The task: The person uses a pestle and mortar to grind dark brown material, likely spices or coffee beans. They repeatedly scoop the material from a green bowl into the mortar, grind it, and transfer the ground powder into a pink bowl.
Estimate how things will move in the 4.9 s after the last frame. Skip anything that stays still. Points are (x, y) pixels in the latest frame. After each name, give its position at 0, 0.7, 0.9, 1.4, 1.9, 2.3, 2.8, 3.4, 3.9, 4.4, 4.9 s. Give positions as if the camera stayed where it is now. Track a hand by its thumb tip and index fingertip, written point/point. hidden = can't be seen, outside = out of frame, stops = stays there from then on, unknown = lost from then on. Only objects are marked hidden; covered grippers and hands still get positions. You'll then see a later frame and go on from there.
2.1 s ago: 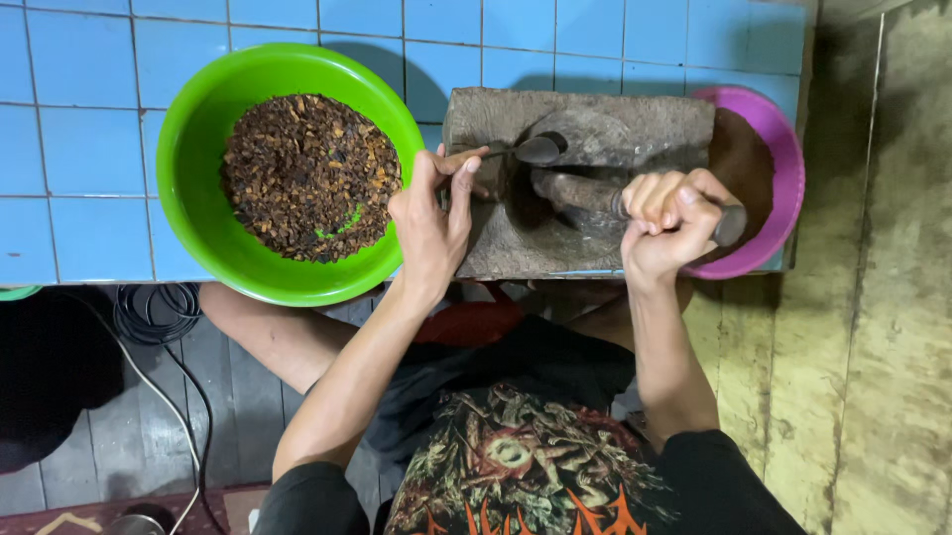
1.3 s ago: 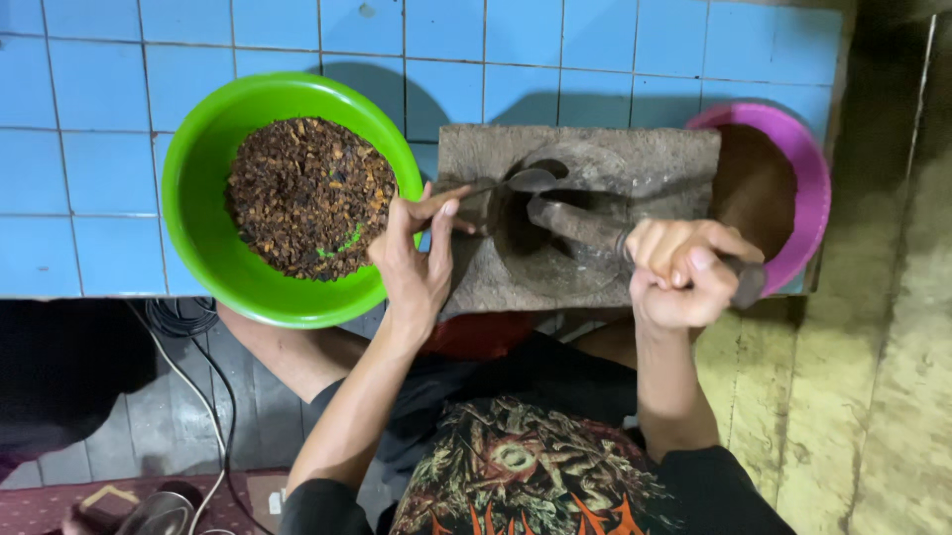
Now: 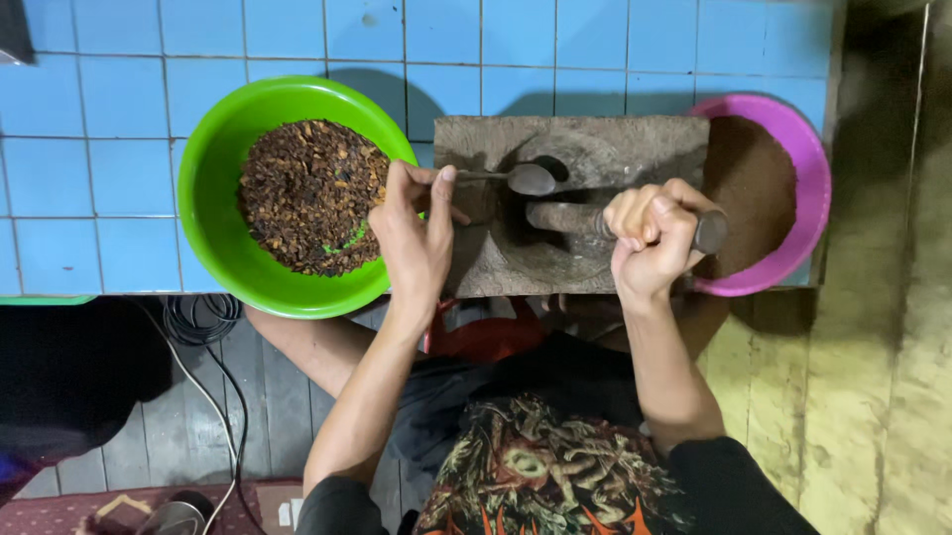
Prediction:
long dark pestle: (613, 223) (614, 224) (651, 224) (644, 224) (639, 224) (626, 229) (616, 221) (608, 233) (599, 227) (599, 230) (611, 237)
left hand: (450, 171)/(442, 182) (448, 173)/(442, 187) (441, 172)/(437, 185) (440, 174)/(435, 184) (437, 172)/(432, 182) (435, 174)/(431, 186) (432, 176)/(428, 187) (434, 184)/(427, 198) (442, 181)/(435, 191) stops
right hand: (656, 201)/(656, 239) (633, 195)/(634, 238) (726, 203)/(707, 244) (722, 202)/(706, 240) (713, 202)/(696, 242) (686, 202)/(676, 243) (670, 196)/(660, 236) (661, 216)/(651, 251) (639, 207)/(638, 244) (637, 210)/(633, 250) (651, 221)/(654, 257)

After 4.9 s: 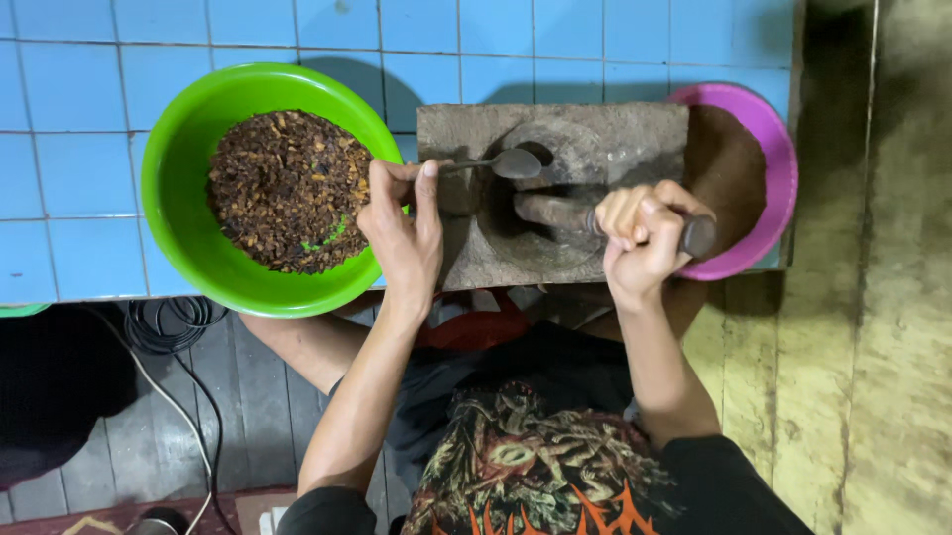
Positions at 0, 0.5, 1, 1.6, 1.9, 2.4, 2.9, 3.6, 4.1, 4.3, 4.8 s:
long dark pestle: (602, 220) (617, 208) (630, 214) (648, 213) (590, 209) (595, 207) (612, 206) (588, 214) (595, 209) (618, 206) (608, 217)
right hand: (643, 202)/(645, 238) (647, 199)/(666, 207) (691, 217)/(699, 243) (721, 224)/(717, 249) (609, 199)/(619, 236) (618, 189)/(630, 226) (654, 198)/(668, 211) (613, 210)/(618, 243) (621, 200)/(621, 236) (671, 204)/(659, 234) (666, 209)/(652, 239)

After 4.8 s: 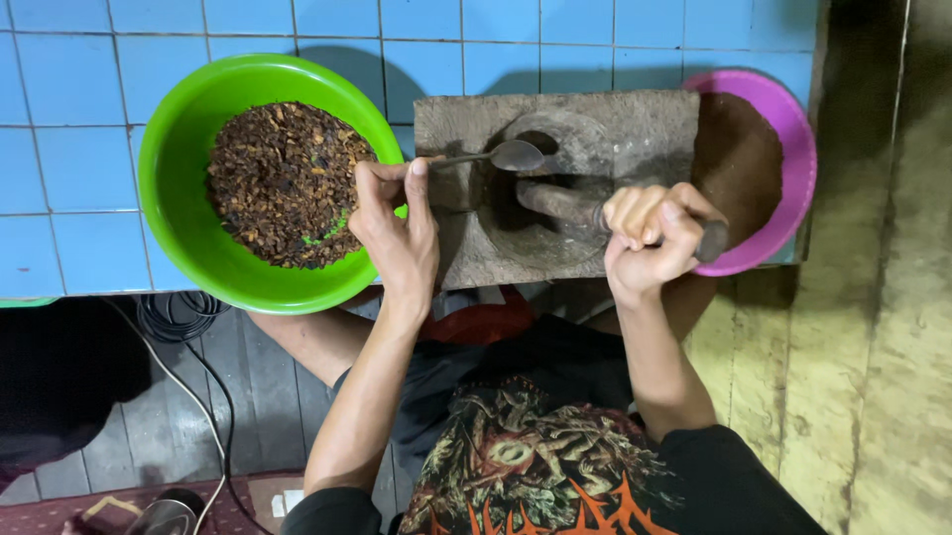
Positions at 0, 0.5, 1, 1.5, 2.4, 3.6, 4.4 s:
long dark pestle: (610, 215) (609, 213) (602, 225) (621, 230) (606, 204) (628, 205) (685, 210)
left hand: (414, 162)/(409, 176) (411, 163)/(406, 176) (411, 166)/(407, 176) (409, 164)/(405, 174) (404, 166)/(401, 178) (401, 165)/(400, 179) (386, 174)/(383, 202)
right hand: (671, 209)/(655, 239) (680, 208)/(656, 238) (656, 215)/(641, 247) (706, 235)/(690, 266) (651, 172)/(642, 216) (677, 192)/(670, 227) (846, 193)/(806, 233)

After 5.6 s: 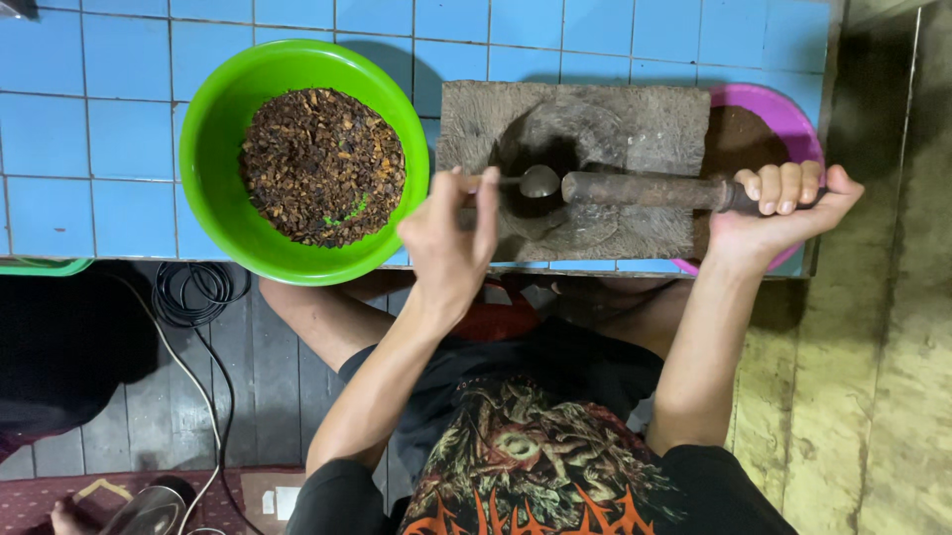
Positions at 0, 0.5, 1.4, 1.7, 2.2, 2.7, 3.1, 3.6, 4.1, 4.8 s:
metal spoon: (503, 180) (516, 178) (540, 196) (539, 209) (548, 207) (552, 227) (549, 226) (548, 219) stops
left hand: (491, 176)/(476, 197) (507, 180)/(495, 195) (540, 239)/(528, 242) (527, 256)/(530, 255) (539, 257)/(543, 255) (545, 274)/(548, 271) (542, 269)/(545, 264) (533, 258)/(540, 250) (530, 266)/(545, 259) (539, 256)/(546, 250)

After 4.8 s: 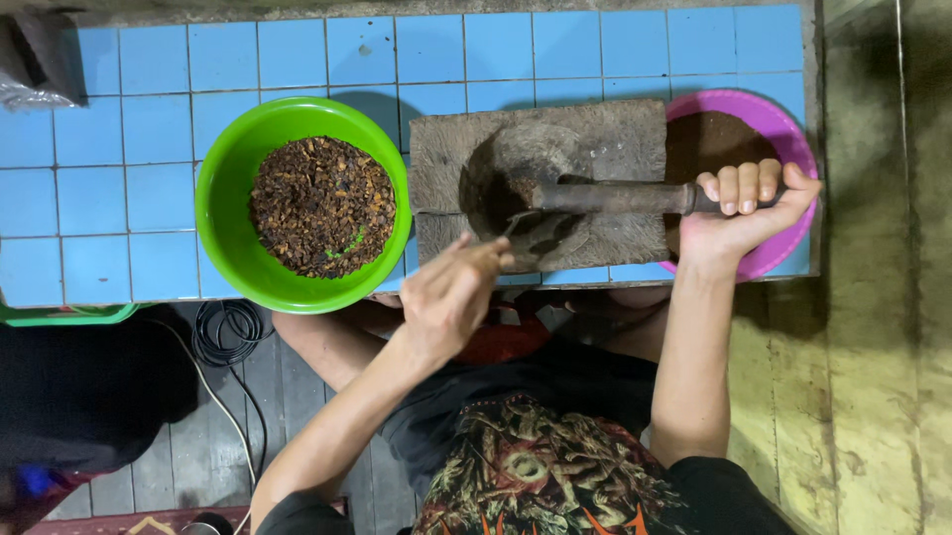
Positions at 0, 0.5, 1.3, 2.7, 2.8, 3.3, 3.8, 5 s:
metal spoon: (506, 232) (500, 198) (504, 232) (500, 215) (503, 224) (502, 219) (495, 217) (491, 228)
left hand: (495, 269)/(502, 263) (490, 228)/(497, 228) (497, 272)/(503, 269) (490, 255)/(498, 251) (503, 259)/(498, 260) (502, 258)/(497, 257) (492, 252)/(492, 246) (486, 256)/(478, 260)

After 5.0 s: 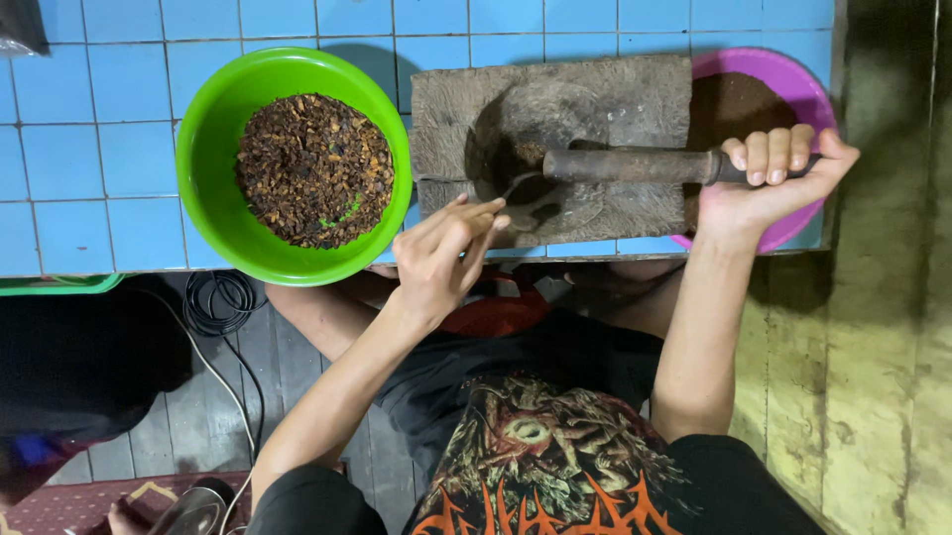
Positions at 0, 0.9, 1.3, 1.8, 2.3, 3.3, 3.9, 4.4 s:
metal spoon: (506, 193) (251, 185) (263, 190) (300, 171) (287, 164) (395, 131) (474, 149) (281, 143)
left hand: (500, 224)/(491, 229) (194, 193)/(205, 222) (224, 188)/(233, 211) (257, 170)/(262, 192) (232, 170)/(236, 191) (315, 122)/(311, 152) (453, 158)/(441, 176) (217, 162)/(223, 181)
right hand: (825, 135)/(795, 169) (845, 135)/(818, 167) (842, 139)/(821, 166) (840, 138)/(810, 167) (835, 135)/(802, 167) stops

